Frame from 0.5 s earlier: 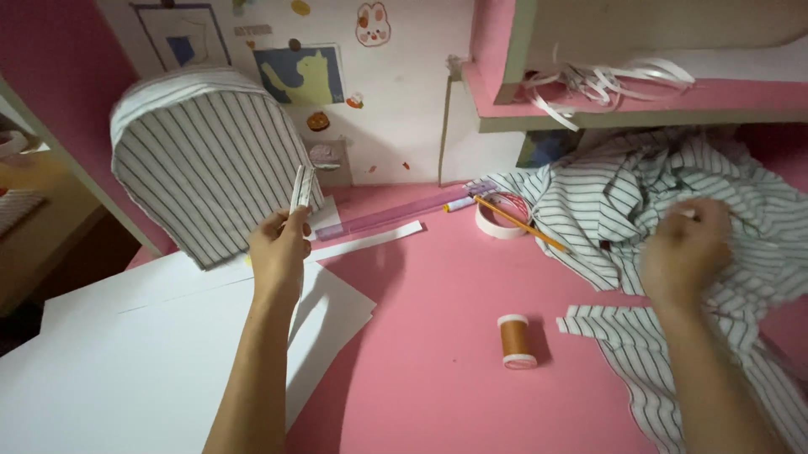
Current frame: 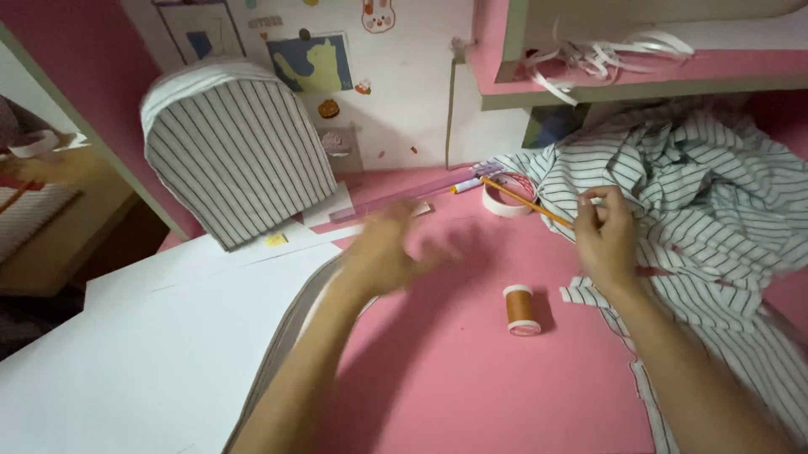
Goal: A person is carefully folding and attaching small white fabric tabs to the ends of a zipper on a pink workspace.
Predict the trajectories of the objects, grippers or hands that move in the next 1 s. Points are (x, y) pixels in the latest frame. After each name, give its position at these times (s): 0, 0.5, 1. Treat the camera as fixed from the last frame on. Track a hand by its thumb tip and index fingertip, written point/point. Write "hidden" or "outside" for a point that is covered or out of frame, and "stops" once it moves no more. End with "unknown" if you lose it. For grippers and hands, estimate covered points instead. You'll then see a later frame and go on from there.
left hand: (424, 254)/(421, 223) (491, 206)/(490, 192) (422, 159)/(415, 149)
right hand: (584, 203)/(583, 200) (573, 207)/(571, 203) (561, 209)/(561, 206)

